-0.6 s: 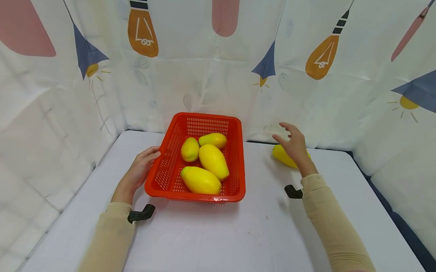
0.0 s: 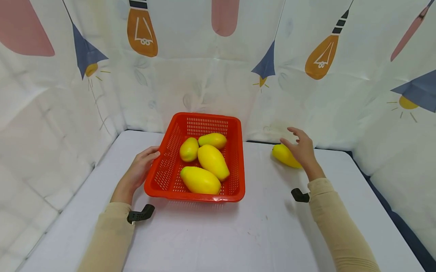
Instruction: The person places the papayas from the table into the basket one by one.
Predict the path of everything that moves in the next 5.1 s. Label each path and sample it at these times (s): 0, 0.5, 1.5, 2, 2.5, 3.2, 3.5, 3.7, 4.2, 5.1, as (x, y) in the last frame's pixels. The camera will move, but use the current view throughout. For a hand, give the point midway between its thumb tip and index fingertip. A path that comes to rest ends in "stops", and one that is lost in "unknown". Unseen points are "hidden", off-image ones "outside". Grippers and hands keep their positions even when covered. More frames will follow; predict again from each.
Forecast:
large yellow papaya: (289, 156) (289, 156) (289, 156) (288, 155) (288, 155) (285, 152) (284, 150) (283, 150) (281, 147) (273, 143)
right hand: (279, 133) (286, 137) (288, 147) (286, 152) (285, 153) (283, 151) (282, 150) (281, 149) (278, 147) (270, 142)

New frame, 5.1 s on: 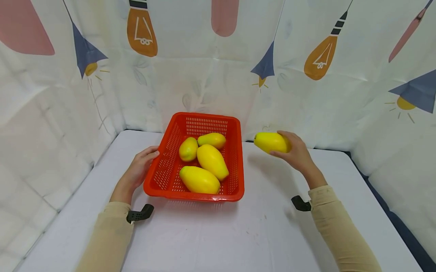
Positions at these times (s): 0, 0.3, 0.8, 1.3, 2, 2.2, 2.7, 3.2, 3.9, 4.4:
large yellow papaya: (272, 143) (270, 141) (263, 139) (255, 138) (246, 138) (243, 140) (236, 141) (229, 142) (216, 149) (214, 162)
right hand: (269, 142) (266, 141) (259, 139) (251, 137) (241, 138) (237, 139) (230, 141) (223, 141) (216, 145) (216, 153)

